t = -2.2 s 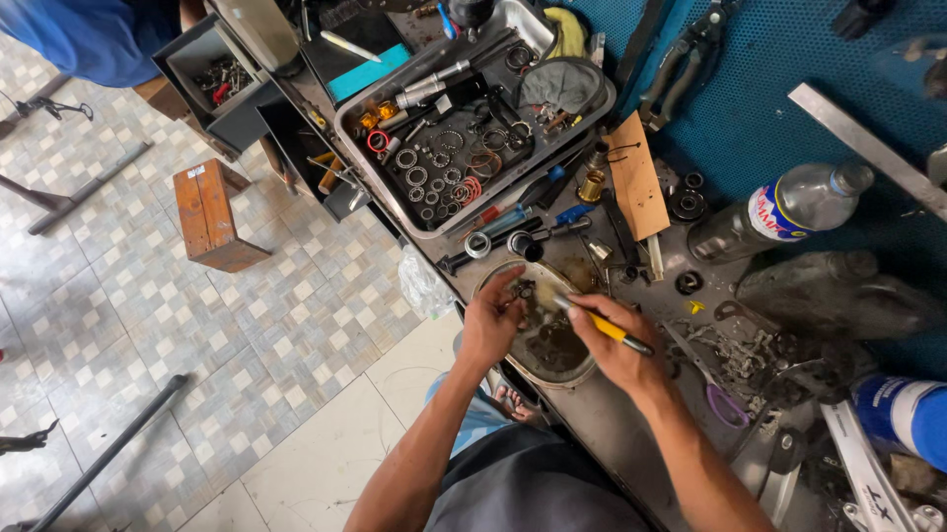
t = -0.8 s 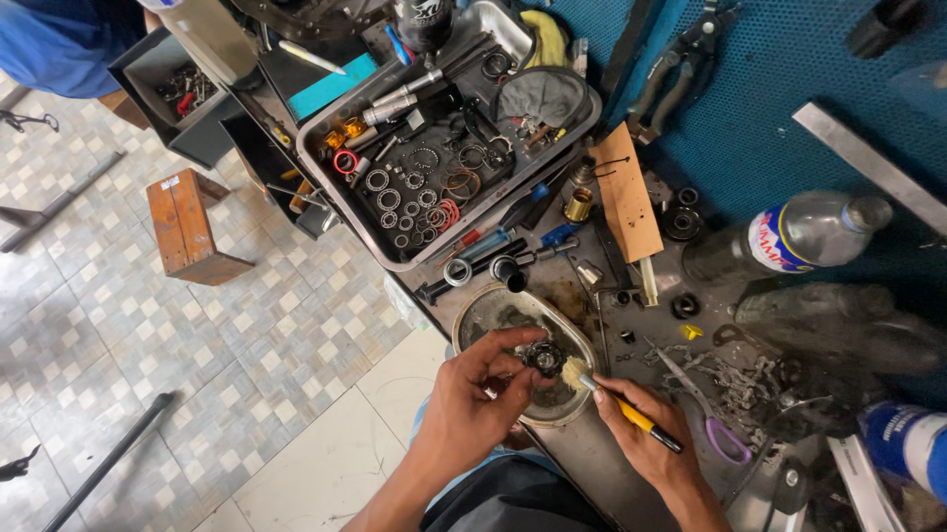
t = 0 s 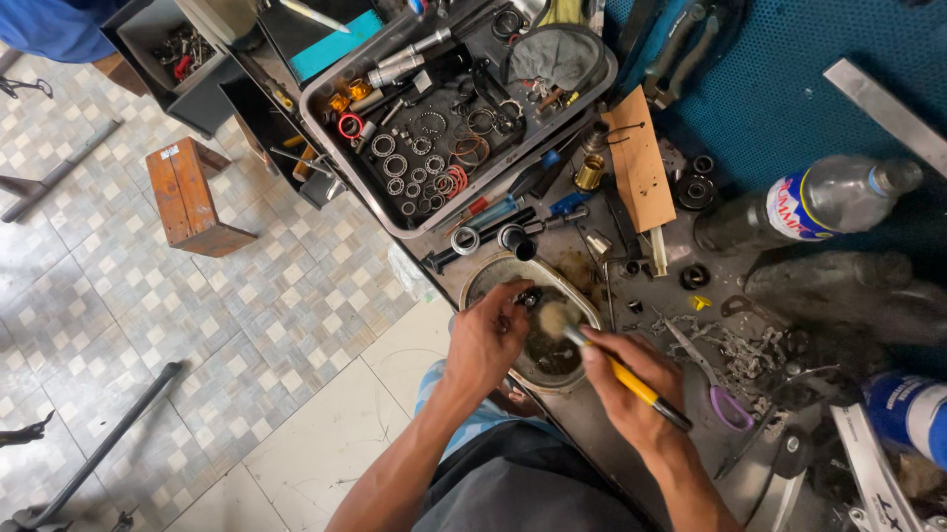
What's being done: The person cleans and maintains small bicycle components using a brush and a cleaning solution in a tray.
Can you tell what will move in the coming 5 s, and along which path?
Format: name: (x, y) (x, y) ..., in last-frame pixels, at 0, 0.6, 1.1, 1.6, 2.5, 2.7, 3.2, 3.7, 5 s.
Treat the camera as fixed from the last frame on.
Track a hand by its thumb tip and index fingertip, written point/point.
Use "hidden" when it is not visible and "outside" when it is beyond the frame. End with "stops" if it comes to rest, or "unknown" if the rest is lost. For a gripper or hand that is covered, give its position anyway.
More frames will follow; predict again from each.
yellow-handled cleaning brush: (618, 371) (571, 336) (571, 333) (590, 336) (563, 346) (566, 346) (581, 340) (585, 329) (610, 331)
left hand: (521, 318)/(529, 282) (518, 314)/(526, 283) (520, 318)/(526, 284) (516, 312)/(520, 281) (504, 315)/(509, 285) (504, 315)/(510, 286) (504, 319)/(513, 290) (509, 311)/(518, 282) (511, 300)/(511, 277)
right hand: (586, 351)/(587, 330) (552, 319)/(562, 311) (552, 321)/(561, 314) (567, 325)/(572, 312) (540, 338)/(550, 325) (539, 339)/(547, 323) (558, 335)/(567, 324) (558, 316)/(570, 321) (585, 321)/(587, 314)

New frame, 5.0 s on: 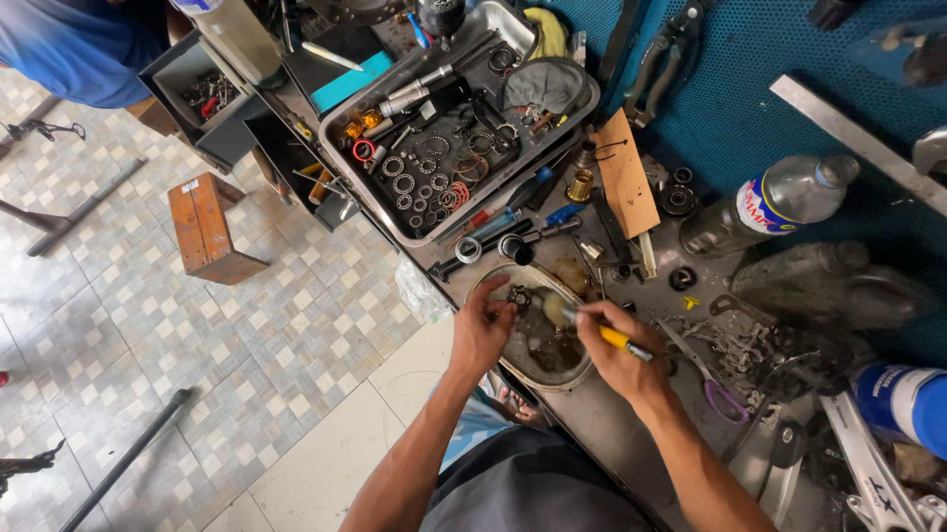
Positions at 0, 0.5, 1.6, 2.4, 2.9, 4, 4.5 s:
yellow-handled cleaning brush: (601, 330) (576, 334) (572, 330) (590, 324) (600, 361) (607, 367) (608, 364)
black derailleur pulley wheel: (519, 297) (520, 311) (524, 299) (528, 291) (543, 300) (556, 319) (540, 284)
left hand: (510, 307)/(509, 286) (516, 308)/(514, 295) (518, 309)/(516, 294) (515, 302)/(513, 286) (529, 311)/(534, 287) (533, 338)/(534, 316) (538, 324)/(548, 306)
right hand: (578, 320)/(579, 316) (556, 324)/(559, 310) (552, 320)/(557, 311) (570, 316)/(574, 306) (581, 354)/(585, 337) (589, 358)/(592, 340) (590, 357)/(593, 339)

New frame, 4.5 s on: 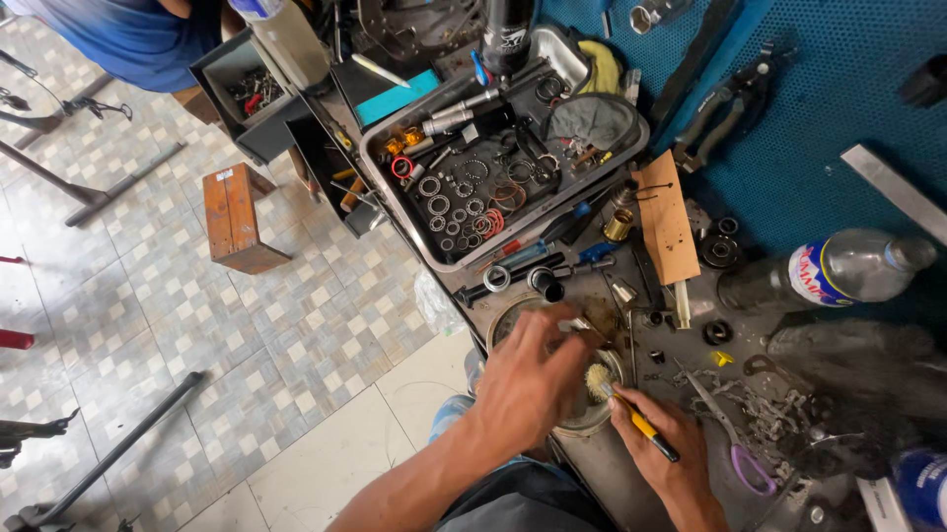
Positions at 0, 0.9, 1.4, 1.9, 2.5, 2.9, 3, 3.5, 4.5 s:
yellow-handled cleaning brush: (633, 415) (633, 413) (629, 415) (626, 411) (622, 412) (618, 413) (616, 414) (636, 387) (599, 382)
black derailleur pulley wheel: (574, 328) hidden hidden (473, 110) (494, 128) stops
black derailleur pulley wheel: hidden hidden hidden hidden hidden hidden (535, 333) (550, 332) (554, 343)
left hand: (566, 367)/(580, 350) (420, 151)/(417, 153) (454, 144)/(452, 146) (469, 117)/(466, 105) (546, 390)/(564, 343) (522, 354)/(540, 332) (525, 351)/(538, 330) (541, 341)/(548, 319) (548, 346)/(552, 326)
right hand: (615, 405)/(620, 385) (614, 404)/(620, 385) (611, 407)/(615, 388) (607, 404)/(612, 384) (605, 407)/(612, 384) (600, 409)/(609, 388) (597, 412)/(606, 390) (616, 375)/(617, 376) (583, 367)/(590, 357)

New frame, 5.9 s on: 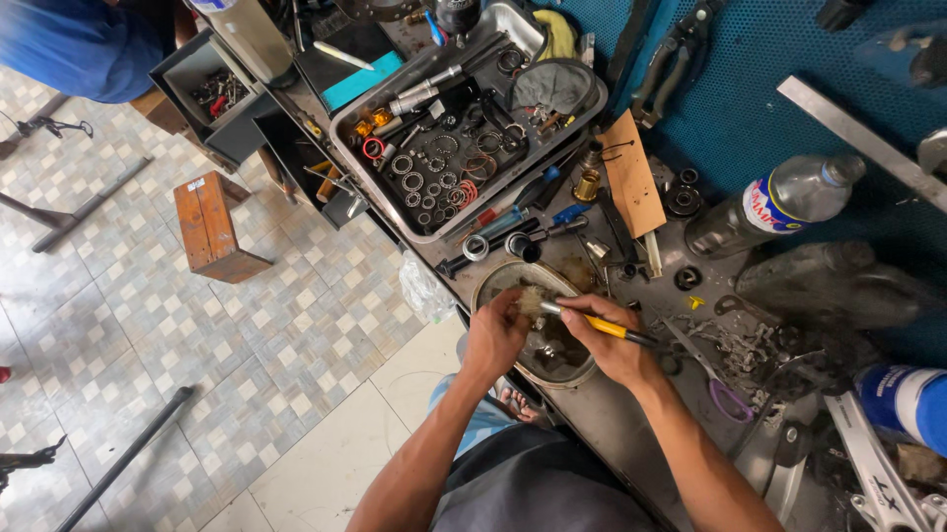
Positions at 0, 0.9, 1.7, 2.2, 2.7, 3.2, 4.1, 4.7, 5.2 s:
yellow-handled cleaning brush: (592, 321) (572, 343) (578, 344) (593, 326) (584, 334) (582, 335) (585, 331) (562, 337) (565, 333)
right hand: (568, 313)/(563, 301) (551, 337)/(558, 320) (561, 352)/(566, 323) (566, 320)/(563, 310) (557, 327)/(561, 309) (565, 331)/(571, 315) (563, 325)/(559, 304) (549, 331)/(550, 308) (550, 332)/(555, 311)

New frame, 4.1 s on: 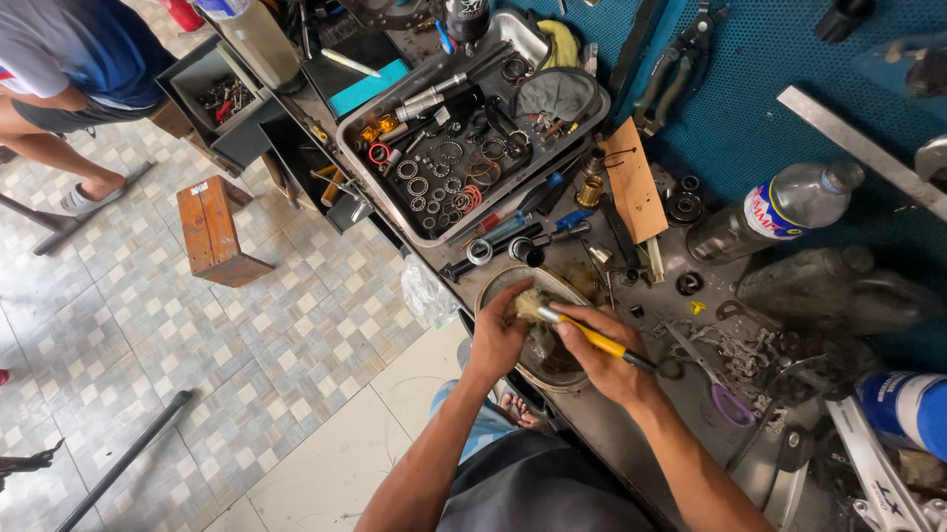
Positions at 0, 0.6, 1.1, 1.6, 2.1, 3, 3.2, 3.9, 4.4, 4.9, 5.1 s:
yellow-handled cleaning brush: (587, 332) (565, 338) (568, 335) (570, 332) (577, 352) (576, 346) (578, 346) (591, 333) (588, 365) (613, 377) (613, 378)
black derailleur pulley wheel: (527, 306) (525, 305) (530, 306) (527, 304) (529, 297) (527, 307) (527, 310) (528, 313) (535, 304) (569, 320) (573, 321)
left hand: (522, 318)/(530, 283) (522, 313)/(525, 286) (524, 316)/(529, 288) (523, 310)/(526, 288) (521, 306)/(523, 286) (518, 309)/(523, 295) (517, 311)/(521, 296) (512, 309)/(526, 298) (530, 314)/(529, 289) (556, 339)/(562, 297) (562, 342)/(571, 296)
right hand: (566, 327)/(562, 306) (552, 332)/(553, 310) (554, 333)/(558, 312) (557, 331)/(563, 312) (566, 361)/(573, 328) (561, 341)/(557, 317) (560, 344)/(557, 320) (573, 334)/(572, 311) (573, 366)/(580, 343) (593, 374)/(606, 349) (595, 376)/(609, 351)

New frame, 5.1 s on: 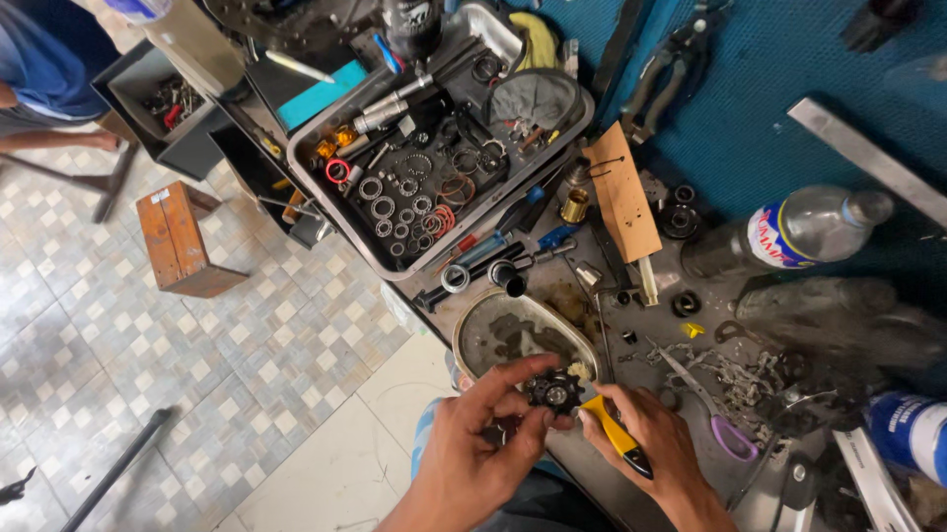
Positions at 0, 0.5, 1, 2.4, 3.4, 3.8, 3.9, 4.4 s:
yellow-handled cleaning brush: (607, 420) (604, 424) (587, 420) (568, 378) (572, 381) (570, 379) (572, 385) (583, 376)
black derailleur pulley wheel: (555, 392) (554, 396) (532, 346) (524, 337) (520, 335) stops
left hand: (542, 417)/(552, 359) (539, 419)/(547, 360) (522, 356)/(532, 340) (516, 349)/(515, 328) (514, 348)/(516, 329) (513, 345)/(512, 328) (514, 347)/(514, 329) (506, 340)/(511, 319)
right hand: (587, 419)/(602, 387) (585, 419)/(600, 389) (570, 424)/(580, 386) (550, 370)/(556, 353) (550, 370)/(557, 352) (550, 369)/(556, 353) (548, 373)/(554, 355) (565, 381)/(567, 350)

